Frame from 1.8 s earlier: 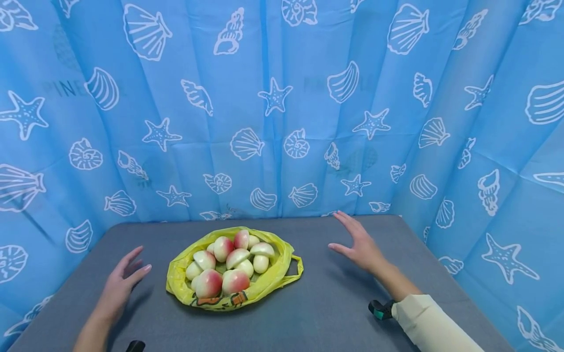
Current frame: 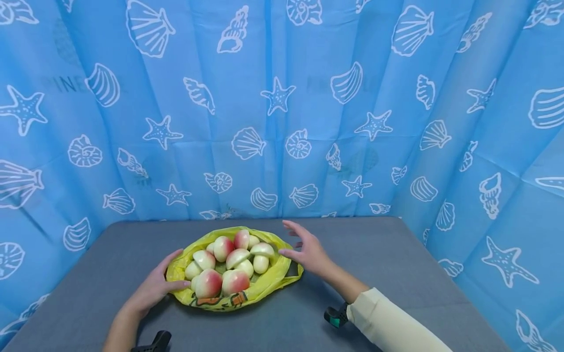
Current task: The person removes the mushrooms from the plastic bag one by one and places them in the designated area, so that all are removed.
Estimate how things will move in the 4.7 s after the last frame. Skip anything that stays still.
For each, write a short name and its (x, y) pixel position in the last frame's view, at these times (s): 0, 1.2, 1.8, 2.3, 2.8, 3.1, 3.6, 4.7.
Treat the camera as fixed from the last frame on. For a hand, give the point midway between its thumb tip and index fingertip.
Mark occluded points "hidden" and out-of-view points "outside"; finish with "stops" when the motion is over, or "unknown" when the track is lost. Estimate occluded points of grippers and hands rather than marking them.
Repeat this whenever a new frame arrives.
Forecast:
white toy mushroom: (262, 257) (262, 257) (260, 260) (261, 260) (263, 257) (269, 253) (282, 241) (306, 235)
right hand: (286, 236) (259, 248) (257, 255) (261, 255) (264, 253) (271, 247) (286, 237) (311, 230)

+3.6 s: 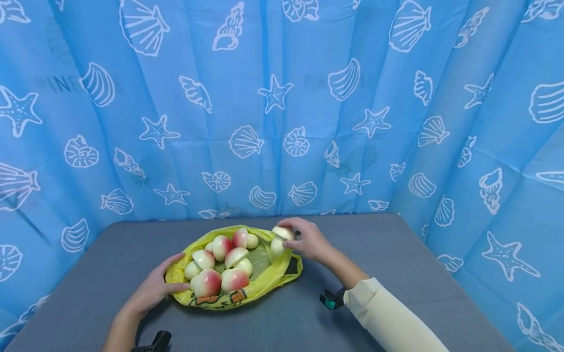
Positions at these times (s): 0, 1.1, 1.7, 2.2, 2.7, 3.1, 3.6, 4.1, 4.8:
white toy mushroom: (281, 240) (305, 233) (302, 228) (300, 227) (301, 228) (303, 229) (301, 226) stops
right hand: (285, 235) (310, 229) (308, 223) stops

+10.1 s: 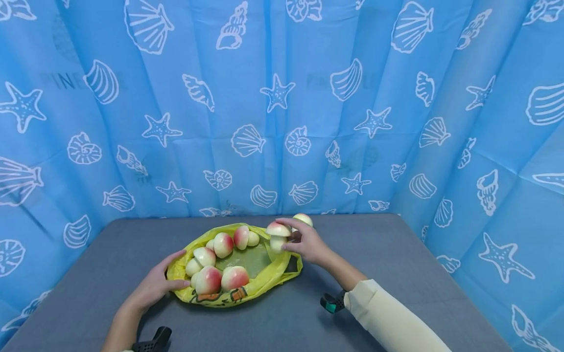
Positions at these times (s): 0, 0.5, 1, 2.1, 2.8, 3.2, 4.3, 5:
white toy mushroom: (279, 236) (298, 244) (316, 246) (326, 229) (324, 226) stops
right hand: (283, 234) (304, 241) (322, 242) (331, 224) (329, 220) (329, 221) (327, 219) (338, 214)

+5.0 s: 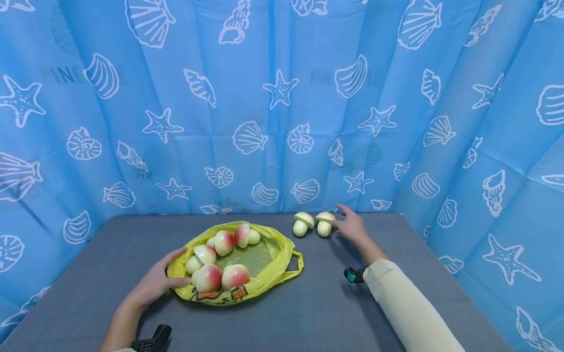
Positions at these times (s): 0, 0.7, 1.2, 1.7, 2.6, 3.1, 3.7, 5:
pink-capped toy mushroom: (247, 236) (247, 236) (247, 236) (247, 236) (247, 236) (246, 237) (246, 243) (272, 226)
right hand: (340, 213) (335, 202) (310, 196) (285, 196) (249, 215) (245, 229) (251, 239) (278, 224)

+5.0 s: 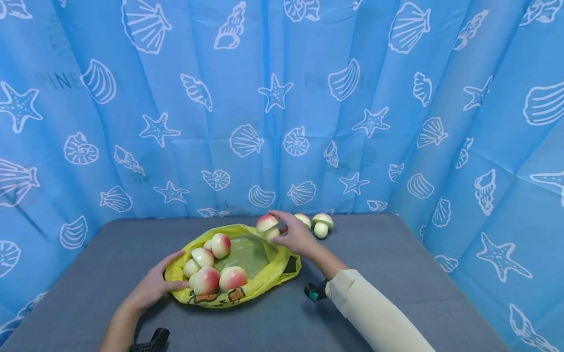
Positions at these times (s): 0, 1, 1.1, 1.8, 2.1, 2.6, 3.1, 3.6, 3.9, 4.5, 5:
pink-capped toy mushroom: (269, 228) (317, 221) (320, 221) (339, 214) (343, 214) (347, 215) (346, 219) (344, 222) stops
right hand: (275, 226) (323, 220) (326, 220) (346, 213) (351, 213) (355, 214) (354, 216) stops

